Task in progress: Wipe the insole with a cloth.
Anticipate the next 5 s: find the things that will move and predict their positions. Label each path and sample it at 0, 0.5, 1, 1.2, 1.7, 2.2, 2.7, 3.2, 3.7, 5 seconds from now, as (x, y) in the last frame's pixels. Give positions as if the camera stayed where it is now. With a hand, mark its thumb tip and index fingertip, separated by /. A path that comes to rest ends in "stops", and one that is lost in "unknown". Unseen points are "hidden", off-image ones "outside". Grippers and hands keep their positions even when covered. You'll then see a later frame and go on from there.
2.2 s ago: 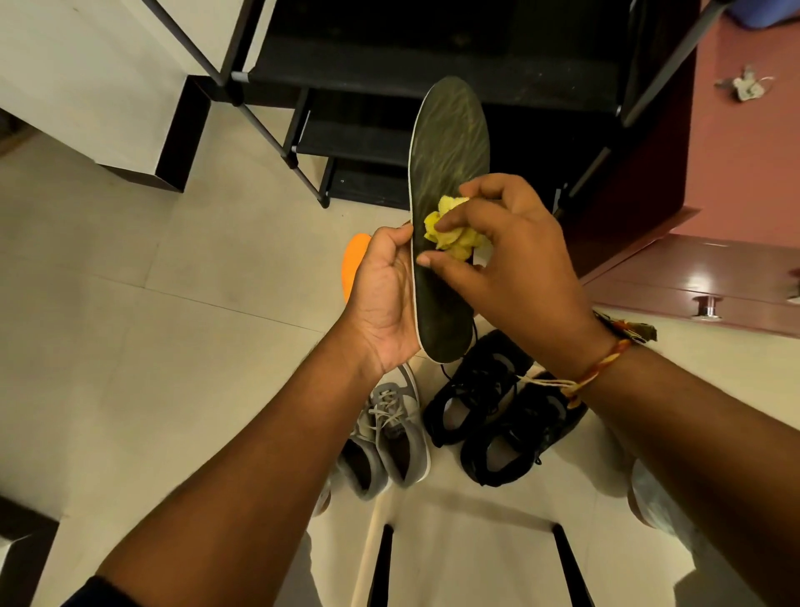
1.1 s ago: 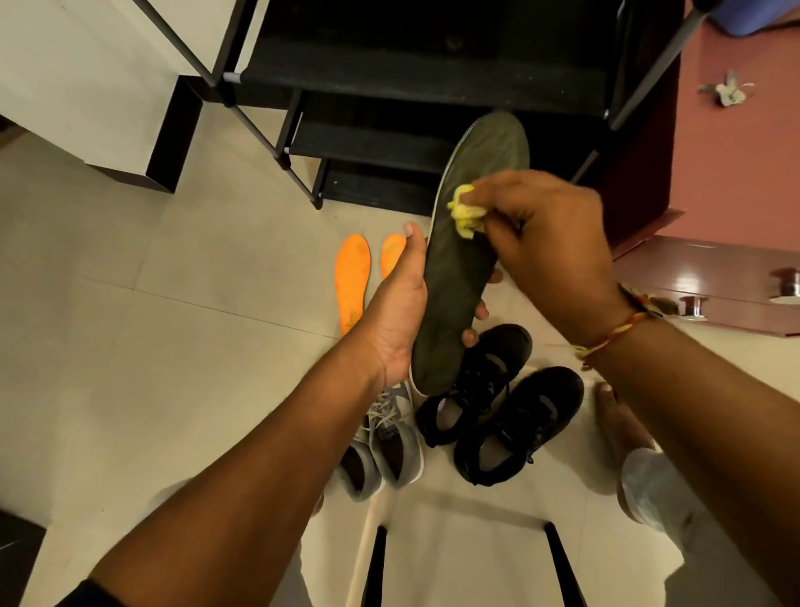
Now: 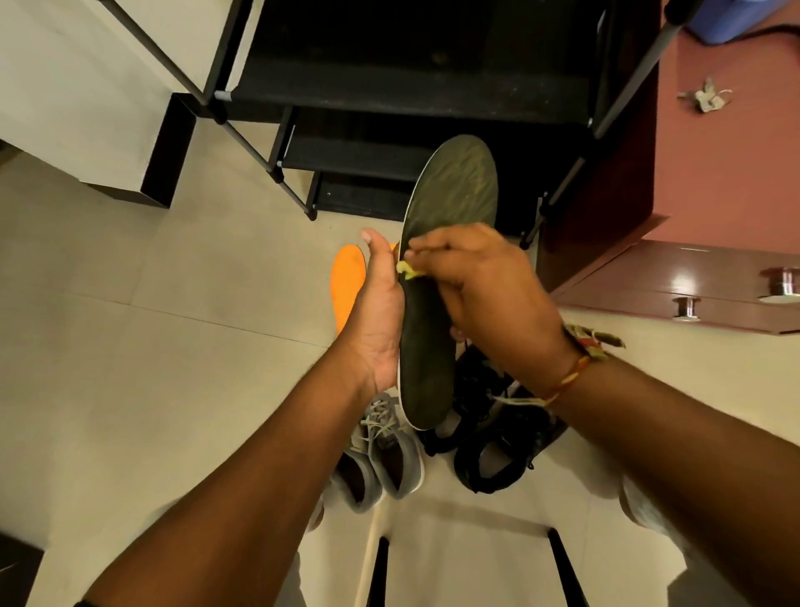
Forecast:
dark green insole: (438, 282) (411, 259) (445, 294) (450, 311) (443, 318) (439, 323) (442, 322) (439, 317) (437, 315) (433, 310)
yellow cloth: (409, 269) (396, 299) (491, 202) (482, 209) (405, 263) (427, 244) (436, 232) (494, 194) (436, 261) (401, 269)
left hand: (367, 228)/(465, 246) (358, 213)/(433, 236) (406, 236)/(478, 264) (452, 268)/(460, 240) (449, 301)/(463, 266) (447, 311)/(458, 270) (445, 309)/(462, 260) (435, 302)/(432, 228) (437, 301)/(444, 230) (435, 297)/(451, 253)
right hand: (435, 279)/(412, 259) (419, 311)/(394, 294) (500, 202)/(490, 184) (482, 210)/(484, 180) (425, 274)/(407, 259) (439, 256)/(426, 243) (448, 244)/(437, 230) (498, 191)/(501, 165) (442, 264)/(433, 243) (409, 278)/(400, 263)

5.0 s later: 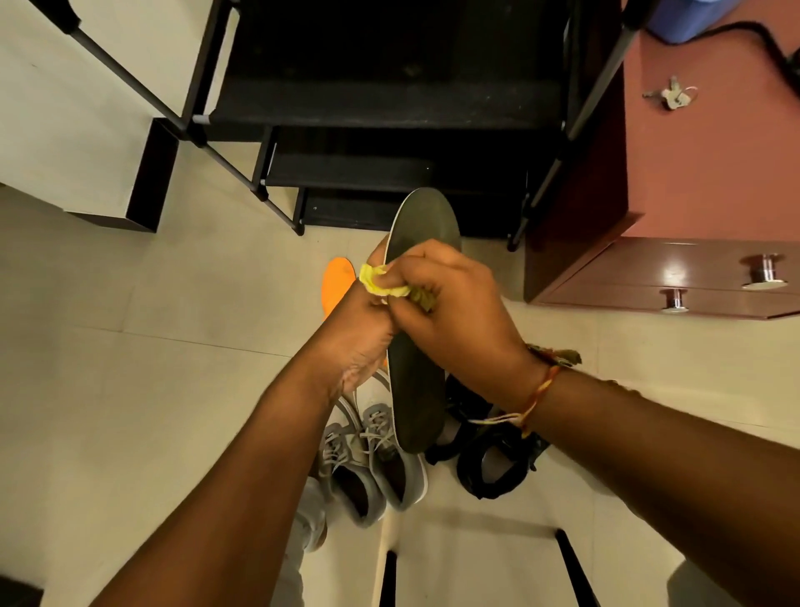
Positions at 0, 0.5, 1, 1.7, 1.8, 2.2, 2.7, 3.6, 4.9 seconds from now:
dark green insole: (420, 320) (412, 314) (418, 319) (380, 289) (376, 288) (425, 327) (364, 289) (431, 324) (429, 312)
yellow cloth: (385, 283) (441, 230) (424, 247) (377, 324) (373, 335) (453, 215) (370, 339) (477, 195) (408, 247)
left hand: (422, 308)/(434, 263) (398, 254)/(413, 233) (370, 237)/(436, 251) (325, 219)/(381, 233) (311, 217)/(379, 231) (380, 239)/(444, 260) (293, 213)/(373, 227) (399, 241)/(445, 258) (360, 226)/(436, 239)
right hand: (394, 291)/(383, 277) (441, 234)/(435, 221) (431, 254)/(422, 244) (379, 334)/(370, 325) (374, 344)/(365, 333) (463, 218)/(455, 206) (375, 350)/(364, 340) (477, 196)/(469, 179) (421, 243)/(410, 234)

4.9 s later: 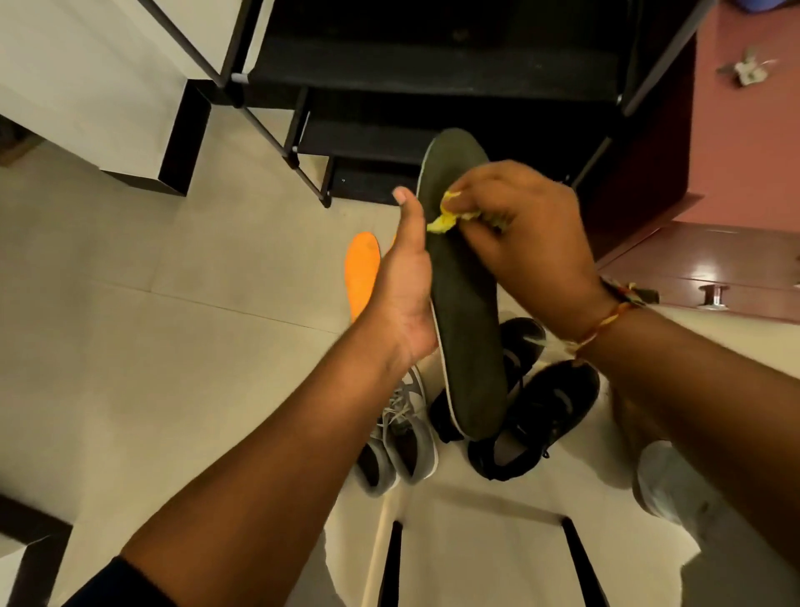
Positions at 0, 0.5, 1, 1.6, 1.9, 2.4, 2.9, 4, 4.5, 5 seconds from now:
dark green insole: (464, 285) (390, 242) (422, 260) (468, 293) (436, 268) (357, 235) (478, 313) (477, 261) (502, 273) (495, 289)
yellow cloth: (449, 215) (402, 287) (416, 258) (512, 169) (428, 238) (410, 288) (521, 166) (502, 327) (493, 324) (493, 313)
orange insole: (414, 237) (414, 237) (414, 237) (414, 237) (414, 237) (414, 237) (414, 237) (414, 237) (421, 277) (417, 281)
left hand: (401, 190)/(476, 211) (316, 168)/(402, 181) (361, 177)/(443, 199) (456, 203)/(484, 221) (387, 177)/(447, 201) (271, 168)/(354, 162) (453, 211)/(510, 254) (430, 253)/(438, 260) (430, 313)/(407, 310) (420, 331)/(399, 324)
right hand: (463, 212)/(452, 201) (416, 299)/(406, 291) (436, 261)/(423, 249) (518, 166)/(512, 148) (431, 245)/(422, 233) (419, 296)/(410, 284) (530, 167)/(524, 155) (490, 307)/(497, 319) (489, 307)/(500, 316) (493, 306)/(494, 301)

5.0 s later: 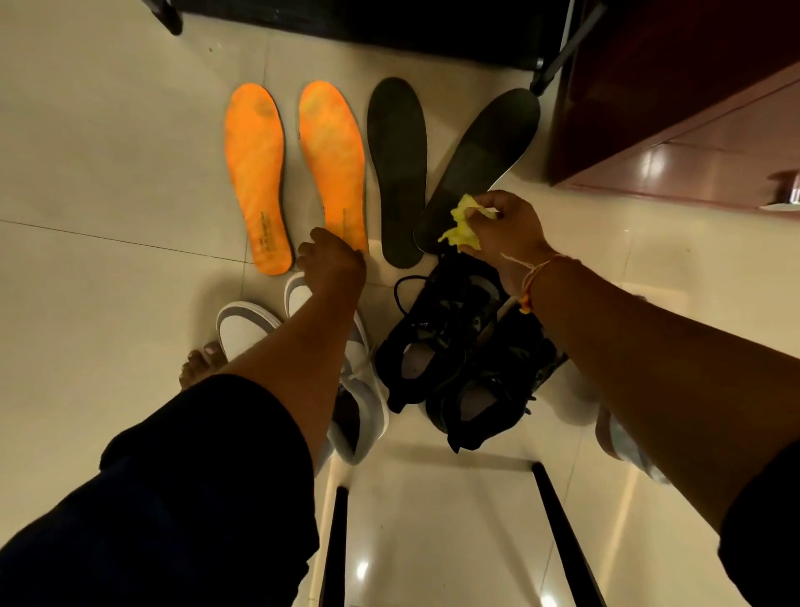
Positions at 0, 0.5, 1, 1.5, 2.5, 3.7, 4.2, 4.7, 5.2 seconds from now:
yellow cloth: (465, 223) (448, 199) hidden hidden hidden hidden hidden hidden hidden
orange insole: (334, 169) (284, 175) hidden hidden hidden hidden hidden hidden hidden
left hand: (355, 252)/(324, 242) (346, 260)/(336, 261) unknown
right hand: (466, 212)/(468, 203) (433, 199)/(438, 186) unknown

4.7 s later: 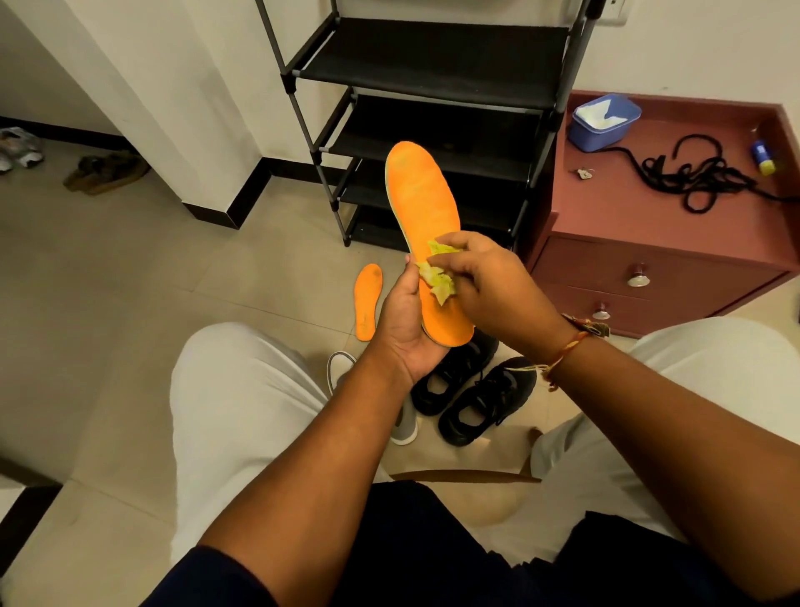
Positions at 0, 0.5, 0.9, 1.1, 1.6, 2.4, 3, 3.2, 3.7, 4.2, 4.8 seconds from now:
yellow cloth: (439, 274) (439, 256) (409, 311) (421, 282) (413, 309) (439, 269) (475, 237) (449, 269) (472, 245) (462, 247) (429, 305)
orange insole: (430, 240) (432, 232) (389, 232) (422, 231) (403, 222) (437, 246) (461, 291) (448, 282) (461, 293) (453, 308) (436, 310)
left hand: (417, 258)/(462, 259) (412, 255)/(464, 251) (370, 245)/(429, 250) (399, 255)/(458, 256) (381, 245)/(437, 254) (399, 238)/(455, 248) (418, 250)/(485, 271) (406, 248)/(468, 259) (419, 251)/(486, 267) (399, 243)/(461, 250) (377, 242)/(457, 251)
right hand: (450, 273)/(428, 264) (451, 269)/(443, 244) (427, 318)/(411, 309) (442, 305)/(427, 298) (428, 323)/(415, 313) (442, 285)/(440, 275) (489, 237)/(479, 226) (466, 265)/(454, 258) (479, 250)/(471, 246) (459, 265)/(457, 257) (432, 307)/(412, 292)

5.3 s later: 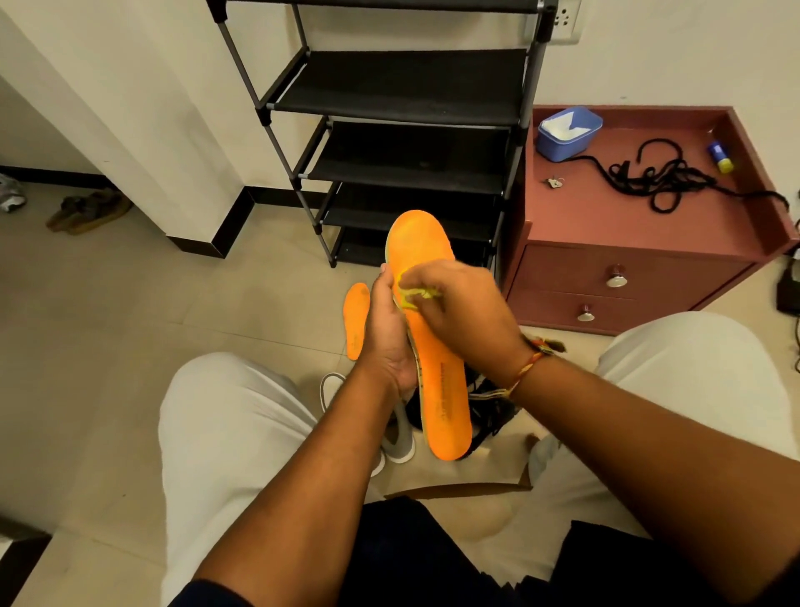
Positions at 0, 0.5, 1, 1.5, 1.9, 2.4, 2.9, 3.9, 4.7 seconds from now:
yellow cloth: (414, 294) (464, 235) (425, 266) (462, 230) (470, 232) (418, 284) (429, 261) (406, 315) (443, 293)
orange insole: (429, 334) (447, 344) (436, 335) (448, 334) (443, 325) (428, 324) (421, 313) (395, 296) (404, 289)
left hand: (387, 268)/(439, 273) (412, 273)/(457, 283) (396, 266)/(454, 270) (423, 273)/(456, 278) (415, 266)/(447, 269) (392, 258)/(440, 264) (370, 253)/(419, 255) (330, 257)/(380, 255) (346, 257)/(404, 258)
right hand: (422, 294)/(403, 282) (467, 236)/(456, 223) (436, 264)/(421, 253) (462, 232)/(456, 215) (470, 232)/(461, 215) (422, 285)/(405, 273) (438, 269)/(424, 258) (408, 317)/(396, 302) (427, 291)/(428, 281)

